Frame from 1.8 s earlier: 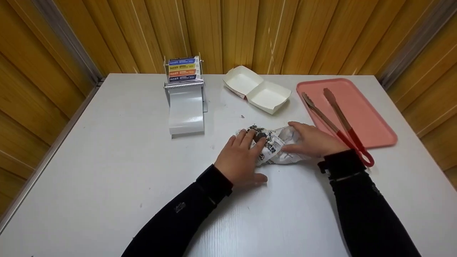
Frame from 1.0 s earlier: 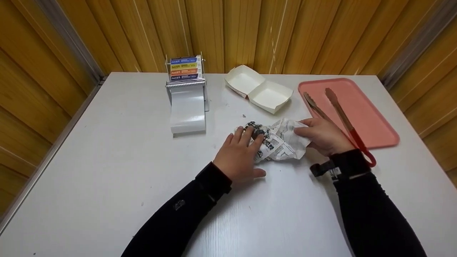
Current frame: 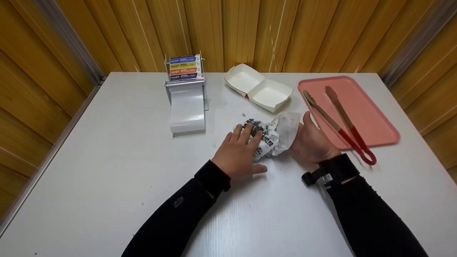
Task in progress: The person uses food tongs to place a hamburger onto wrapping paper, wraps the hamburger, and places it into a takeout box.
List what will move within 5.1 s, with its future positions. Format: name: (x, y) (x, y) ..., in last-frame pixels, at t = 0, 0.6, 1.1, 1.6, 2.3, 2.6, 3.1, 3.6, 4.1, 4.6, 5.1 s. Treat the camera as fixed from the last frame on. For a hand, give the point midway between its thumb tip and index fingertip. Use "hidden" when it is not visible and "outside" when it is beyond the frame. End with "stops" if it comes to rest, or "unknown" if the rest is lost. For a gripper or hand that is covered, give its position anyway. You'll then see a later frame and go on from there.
hamburger wrapped in printed paper: (266, 138) (259, 139) (255, 137) (253, 139) (251, 140) stops
right hand: (293, 116) (275, 119) (268, 134) (260, 134) (258, 136) (255, 138) (252, 139) (250, 144) stops

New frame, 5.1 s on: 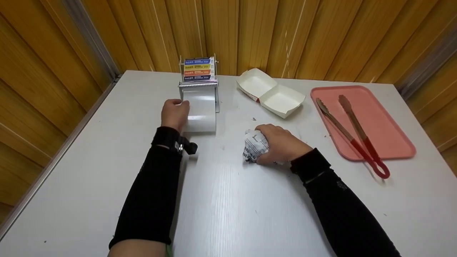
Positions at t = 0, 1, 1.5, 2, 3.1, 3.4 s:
left hand: (187, 104) (192, 110) (191, 113) (190, 115) (184, 82) (184, 82)

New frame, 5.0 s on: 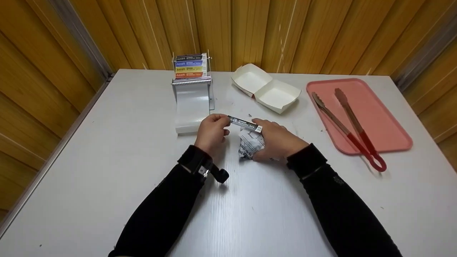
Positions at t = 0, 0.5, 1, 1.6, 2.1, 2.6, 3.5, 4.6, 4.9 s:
black sticker label: (245, 124) (246, 127) (247, 128) (247, 128) (247, 129) (247, 129) (243, 129) (253, 130) (254, 130)
left hand: (233, 122) (237, 125) (241, 124) (244, 124) (245, 125) (245, 126) (251, 130) (254, 132) (257, 134)

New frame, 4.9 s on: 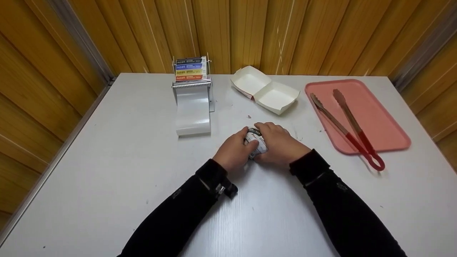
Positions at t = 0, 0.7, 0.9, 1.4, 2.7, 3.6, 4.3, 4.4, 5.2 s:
hamburger wrapped in printed paper: (256, 143) (257, 143) (265, 144) (286, 144) (293, 144) (297, 142) (280, 127) (272, 126) (257, 139)
clamshell takeout box: (265, 91) (265, 91) (265, 91) (265, 91) (268, 97) (253, 122) (258, 124) (258, 125) (263, 123)
black sticker label: (253, 131) (255, 131) (262, 131) (281, 131) (288, 130) (292, 129) (276, 113) (268, 112) (252, 127)
left hand: (257, 135) (255, 134) (255, 127) (273, 114) (258, 125) (240, 153) (250, 150) (250, 150) (255, 140)
right hand: (259, 144) (262, 145) (266, 145) (285, 146) (292, 146) (297, 144) (279, 128) (270, 128) (257, 141)

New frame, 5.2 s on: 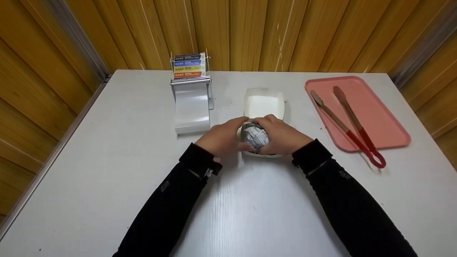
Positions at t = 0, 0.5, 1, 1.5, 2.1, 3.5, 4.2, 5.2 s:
hamburger wrapped in printed paper: (257, 137) (258, 137) (264, 136) (265, 138) (266, 136) (267, 137) (266, 140) hidden
left hand: (256, 139) (255, 138) (256, 139) (267, 148) (266, 150) (267, 144) (255, 128) (254, 133)
right hand: (258, 139) (259, 136) (271, 138) (272, 138) (286, 106) (282, 109) (284, 120) (278, 130)

